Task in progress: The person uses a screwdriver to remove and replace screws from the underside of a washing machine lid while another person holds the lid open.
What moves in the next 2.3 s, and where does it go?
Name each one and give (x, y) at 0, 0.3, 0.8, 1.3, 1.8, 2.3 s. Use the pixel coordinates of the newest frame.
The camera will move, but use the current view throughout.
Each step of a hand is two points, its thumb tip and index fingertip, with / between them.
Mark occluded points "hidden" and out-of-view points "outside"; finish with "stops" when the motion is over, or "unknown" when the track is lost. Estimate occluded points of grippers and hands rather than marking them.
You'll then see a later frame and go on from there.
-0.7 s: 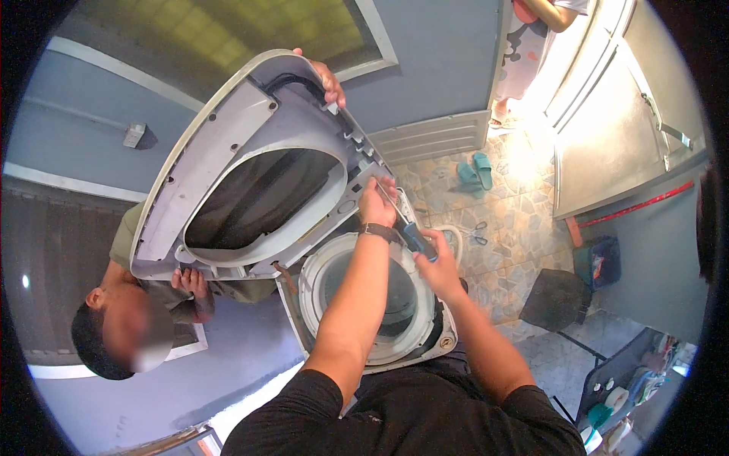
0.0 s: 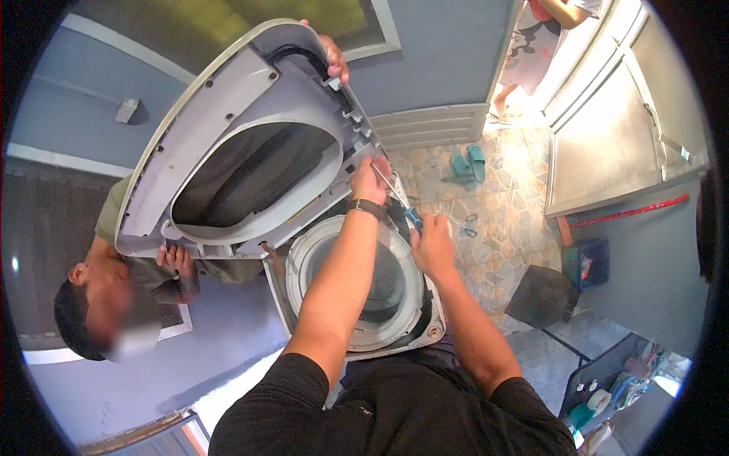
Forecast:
blue-handled screwdriver: (410, 212) (441, 233) (453, 232) (459, 229) (453, 219) (436, 175)
right hand: (412, 234)/(425, 219) (436, 249)/(442, 239) (444, 252)/(449, 244) (449, 246)/(452, 239) (442, 235)/(447, 228) (415, 177)/(416, 170)

